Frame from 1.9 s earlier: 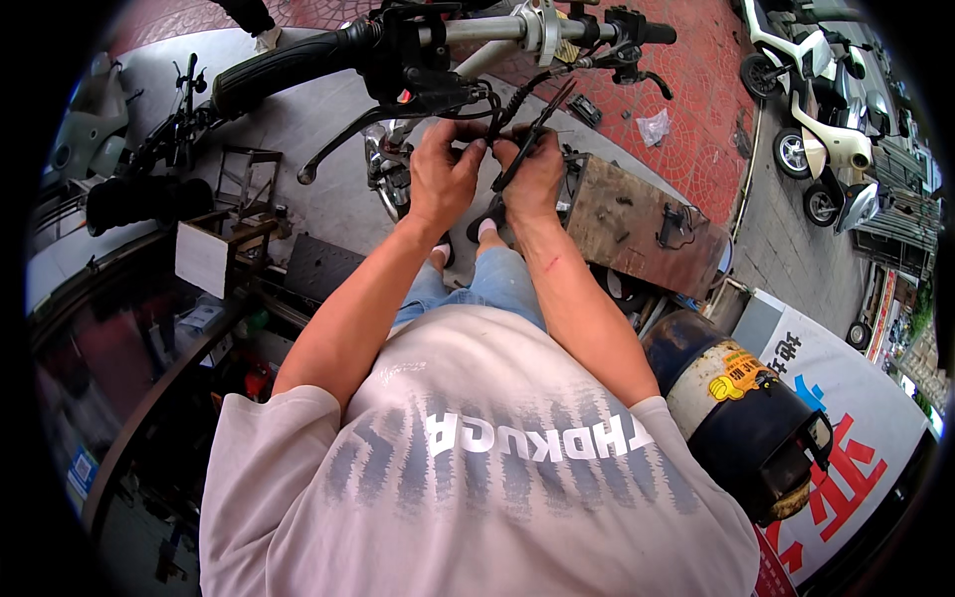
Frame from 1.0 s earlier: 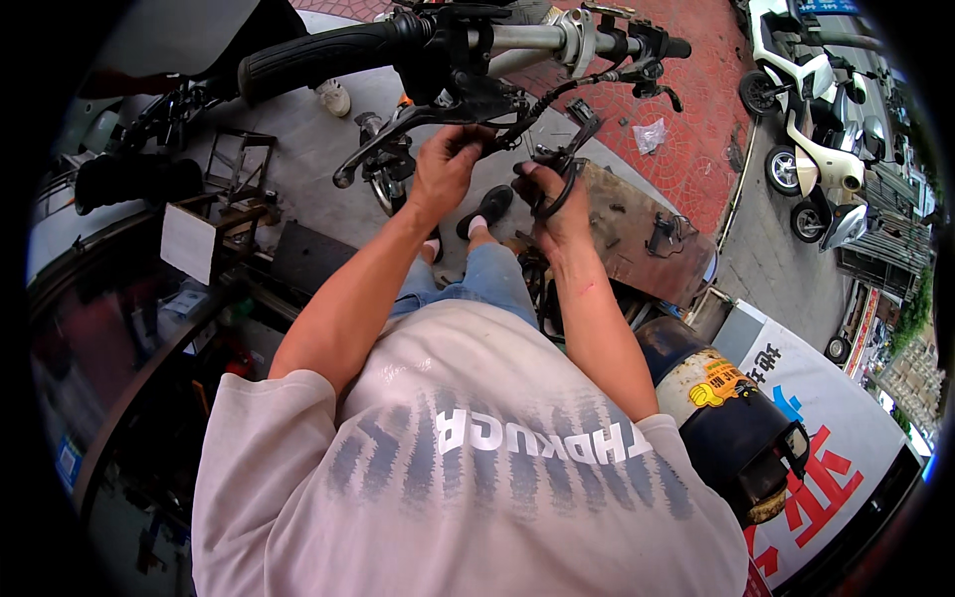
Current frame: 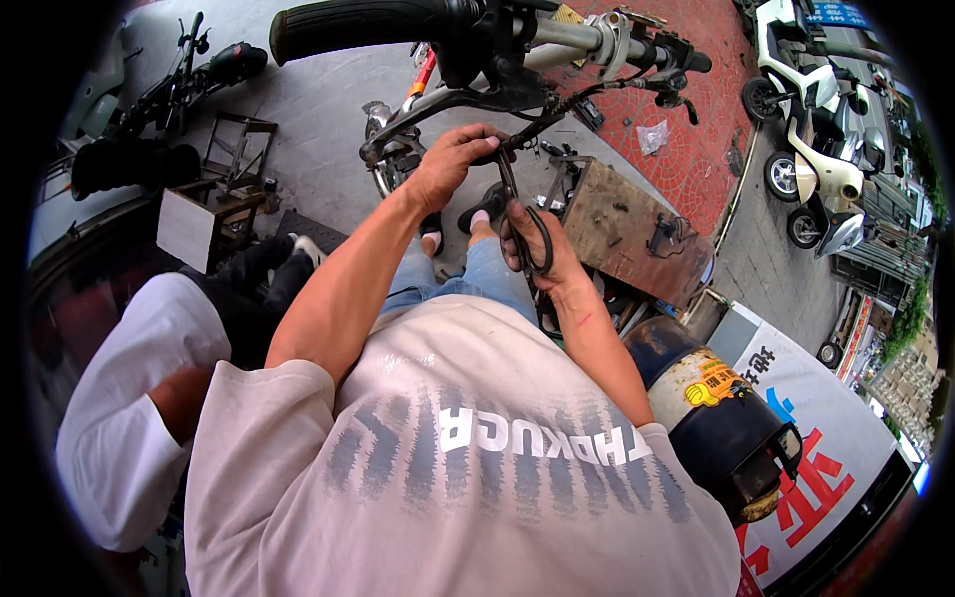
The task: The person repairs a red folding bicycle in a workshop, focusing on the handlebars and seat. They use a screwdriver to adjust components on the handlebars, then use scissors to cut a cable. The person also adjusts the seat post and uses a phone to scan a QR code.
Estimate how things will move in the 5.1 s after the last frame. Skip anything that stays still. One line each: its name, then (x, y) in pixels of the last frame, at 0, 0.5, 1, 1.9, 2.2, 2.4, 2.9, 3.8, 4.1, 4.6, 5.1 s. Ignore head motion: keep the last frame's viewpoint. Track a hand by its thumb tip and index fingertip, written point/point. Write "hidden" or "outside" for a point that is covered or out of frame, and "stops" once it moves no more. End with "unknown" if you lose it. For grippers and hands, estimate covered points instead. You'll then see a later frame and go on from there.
black metal scissors: (516, 209) (521, 232) (546, 233) (481, 223) (478, 213) (478, 212) (478, 218) (549, 265) (557, 213) (572, 147) (620, 151)
black wrapped cable bundle: (515, 140) (517, 137) (502, 137) (490, 144) (481, 147) (480, 147) (484, 143) (513, 129) (518, 128) (506, 132) (511, 134)
left hand: (494, 142)/(510, 144) (496, 143)/(508, 142) (480, 75)/(474, 85) (451, 175)/(453, 155) (445, 176)/(448, 156) (444, 176)/(447, 161) (442, 165)/(444, 159) (509, 178)/(498, 159) (494, 146)/(496, 127) (498, 123)/(496, 133) (484, 112)/(477, 124)
right hand: (514, 202)/(505, 236) (502, 230)/(510, 256) (529, 220)/(526, 249) (462, 223)/(481, 249) (461, 218)/(483, 239) (460, 225)/(489, 235) (460, 227)/(485, 239) (530, 233)/(531, 255) (527, 208)/(533, 205) (529, 143)/(547, 130) (591, 151)/(606, 146)

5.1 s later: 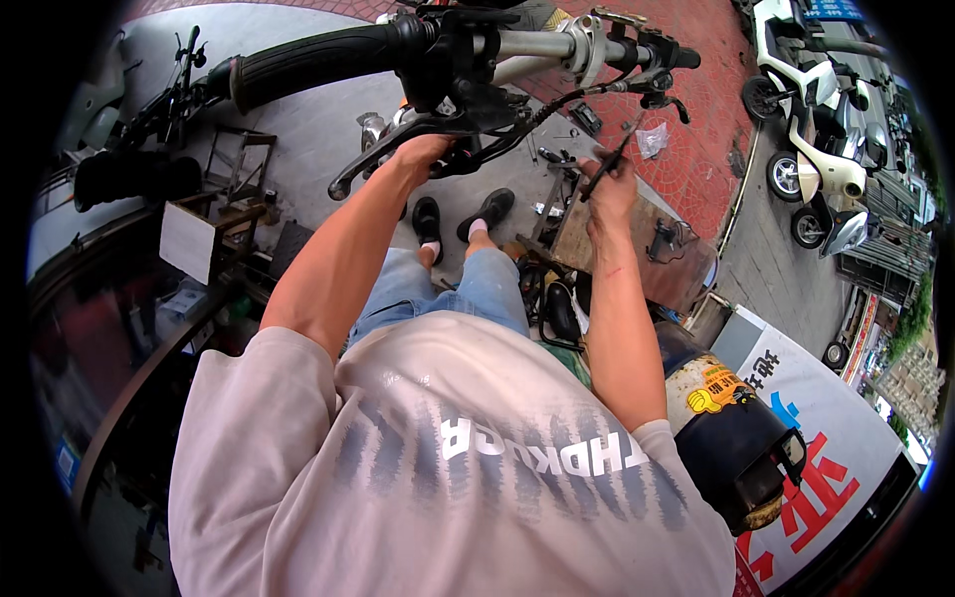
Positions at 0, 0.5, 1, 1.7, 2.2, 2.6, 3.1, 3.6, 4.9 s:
black metal scissors: (612, 158) (539, 171) (493, 250) (584, 176) (729, 70) (494, 158) (542, 172) (541, 171) (533, 164)
red folding bicycle: (410, 101) (410, 101) (410, 101) (458, 73) (503, 51) (457, 55) stops
black wrapped cable bundle: (500, 145) (486, 166) (475, 181) (469, 181) (463, 181) (460, 172) (468, 189) stops
left hand: (472, 123)/(466, 135) (450, 163)/(456, 169) (439, 215)/(433, 203) (444, 177)/(442, 150) (465, 149)/(461, 150) (442, 138)/(458, 149) (438, 138)/(449, 154) (422, 156)/(436, 164) (424, 144)/(432, 140)
right hand: (581, 159)/(598, 153) (529, 161)/(529, 164) (473, 238)/(477, 243) outside (697, 42)/(732, 56) (469, 170)/(474, 152) (515, 174)/(524, 166) (514, 173)/(527, 166) (503, 176)/(524, 153)

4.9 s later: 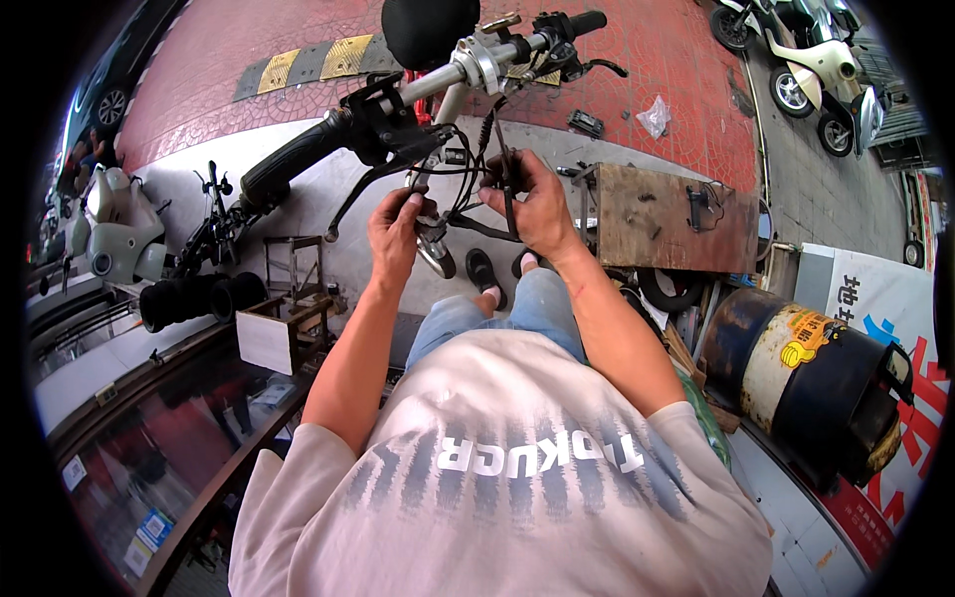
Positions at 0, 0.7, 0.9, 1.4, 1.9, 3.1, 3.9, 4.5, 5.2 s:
black metal scissors: (506, 176) (525, 187) (528, 190) (520, 235) (507, 258) (300, 12) (274, 82) (529, 15) (555, 90)
red folding bicycle: (424, 107) (424, 107) (424, 107) (424, 107) (424, 107) (351, 140) (297, 50) (412, 75) (480, 59)
black wrapped cable bundle: (457, 216) (463, 204) (454, 210) (466, 228) (448, 231) (419, 209) (419, 209) hidden hidden
black fabric cover with reflective stripes: hidden hidden hidden hidden hidden (440, 11) (440, 11) (440, 11) (421, 21)
left hand: (419, 196)/(426, 191) (423, 172)/(447, 167) (408, 182)/(430, 167) (467, 245)/(477, 244) (434, 259)/(442, 263) (365, 208)/(385, 201) (276, 78)/(287, 89) (528, 19)/(520, 36) (524, 87)/(517, 92)
right hand: (484, 195)/(495, 170) (492, 208)/(499, 184) (495, 217)/(500, 194) (498, 260)/(497, 238) (489, 287)/(485, 264) unknown

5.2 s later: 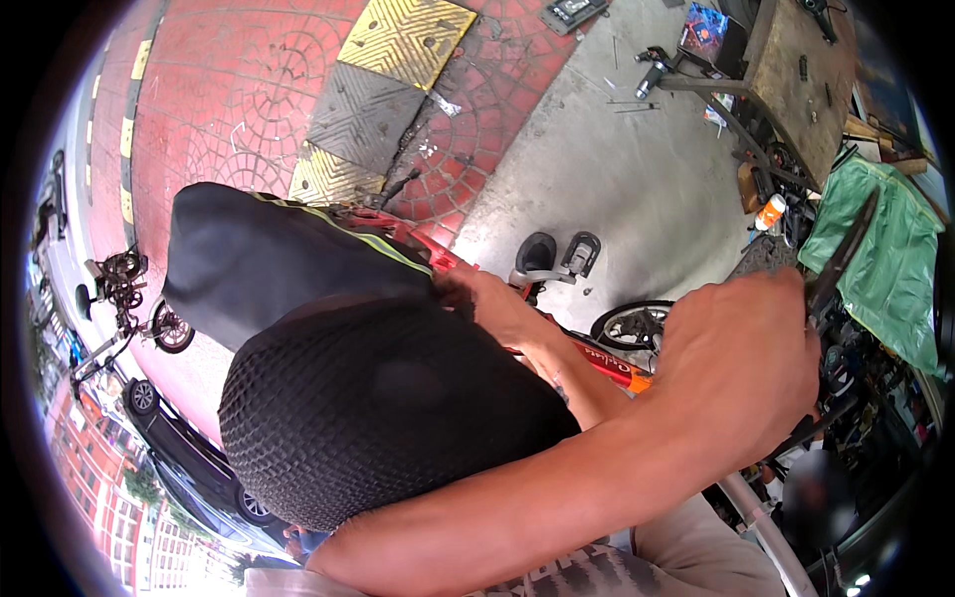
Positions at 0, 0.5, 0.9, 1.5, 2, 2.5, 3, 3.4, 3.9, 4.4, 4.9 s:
black metal scissors: (836, 261) (793, 241) (798, 269) (781, 248) (782, 247) (780, 249) (778, 251) (771, 257) (777, 246) (781, 252) (761, 240)
black fabric cover with reflective stripes: (291, 261) (296, 276) (295, 278) (292, 287) (293, 285) (305, 283) (300, 280) (302, 284) (309, 278) stops
left hand: (789, 332)/(766, 329) (760, 309)/(736, 305) (753, 332)/(734, 317) (740, 308)/(716, 297) (732, 302)/(710, 290) (742, 324)/(732, 301) (731, 307)/(713, 298) (724, 310)/(705, 295) (730, 323)/(710, 296) (732, 320)/(713, 299) (715, 311)/(699, 294)
right hand: (439, 312)/(436, 297) (419, 317)/(438, 308) (429, 318)/(450, 308) (427, 264)/(413, 255) (410, 253)/(413, 250) (445, 284)/(444, 268) (424, 272)/(414, 268) (422, 256)/(419, 268) (440, 309)/(447, 301) (445, 311)/(436, 295) (447, 306)/(450, 297)

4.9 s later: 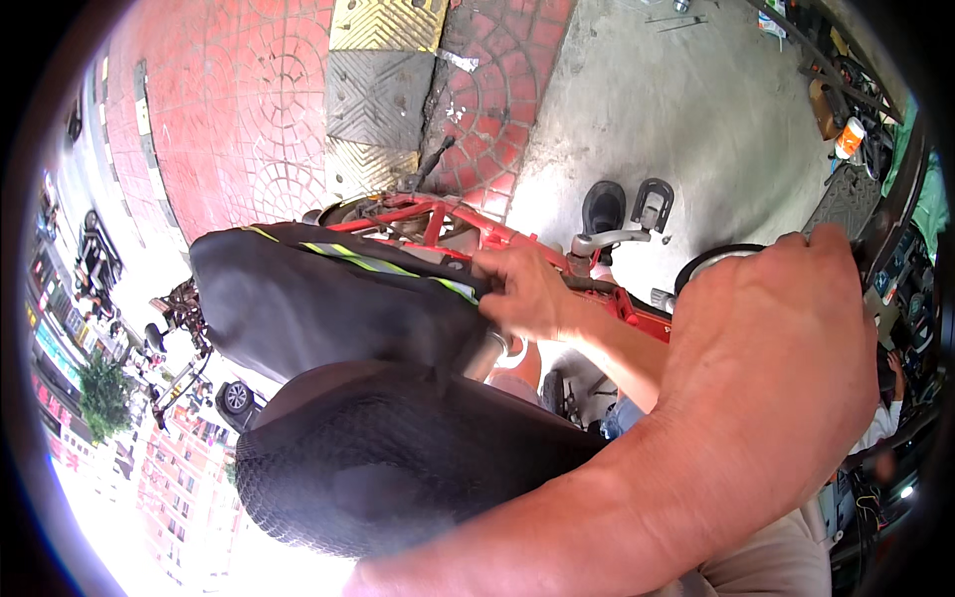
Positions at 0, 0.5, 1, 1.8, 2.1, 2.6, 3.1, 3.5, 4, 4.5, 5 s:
black metal scissors: (888, 224) (899, 262) (904, 272) (894, 219) (887, 211) (902, 273) (892, 210) (923, 332) (761, 290) (676, 276) (649, 291)
left hand: (825, 328)/(805, 300) (842, 365)/(826, 319) (852, 382)/(835, 312) (840, 326)/(818, 297) (830, 322)/(801, 293) (855, 379)/(832, 334) (844, 329)/(820, 304) (848, 411)/(817, 397) outside (413, 314)/(427, 312) (380, 271)/(391, 256)
right hand: (494, 298)/(496, 287) (499, 347)/(494, 328) (486, 328)/(479, 311) (479, 317)/(488, 313) (499, 324)/(487, 309) (495, 322)/(494, 310) (494, 304)/(481, 305) (833, 366)/(801, 281) (780, 333)/(767, 301) (671, 269)/(692, 251) (654, 301)/(665, 278)

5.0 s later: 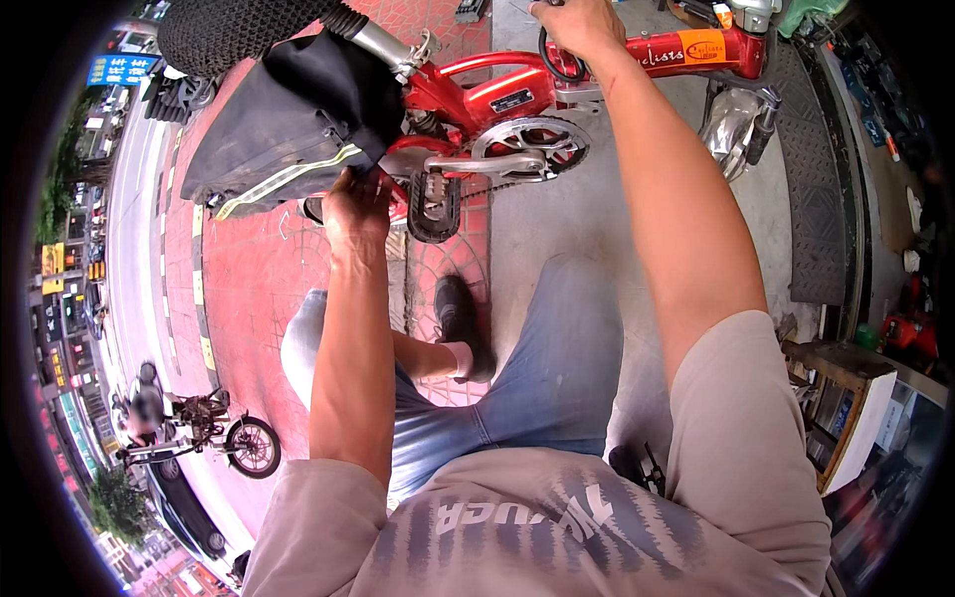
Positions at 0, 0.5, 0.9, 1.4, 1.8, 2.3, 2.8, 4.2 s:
black metal scissors: (561, 42) (552, 53) (559, 53) (567, 43) (502, 36) (492, 58) hidden hidden
black fabric cover with reflective stripes: (295, 127) (303, 127) (278, 102) (292, 111) (254, 127) (246, 131) (240, 131) (243, 144)
left hand: (343, 170)/(355, 161) (345, 183)/(357, 160) (237, 147)/(250, 128) (251, 84)/(249, 72) (327, 95)/(314, 69) (323, 102)/(313, 77) (339, 98)/(308, 74) (389, 76)/(386, 59)
right hand: (539, 9)/(553, 17) (540, 10)/(554, 13) (545, 20)/(555, 26) (547, 19)/(556, 21) (427, 32)/(432, 40) (414, 47)/(409, 55) (428, 47)/(417, 55) (441, 50)/(430, 56)

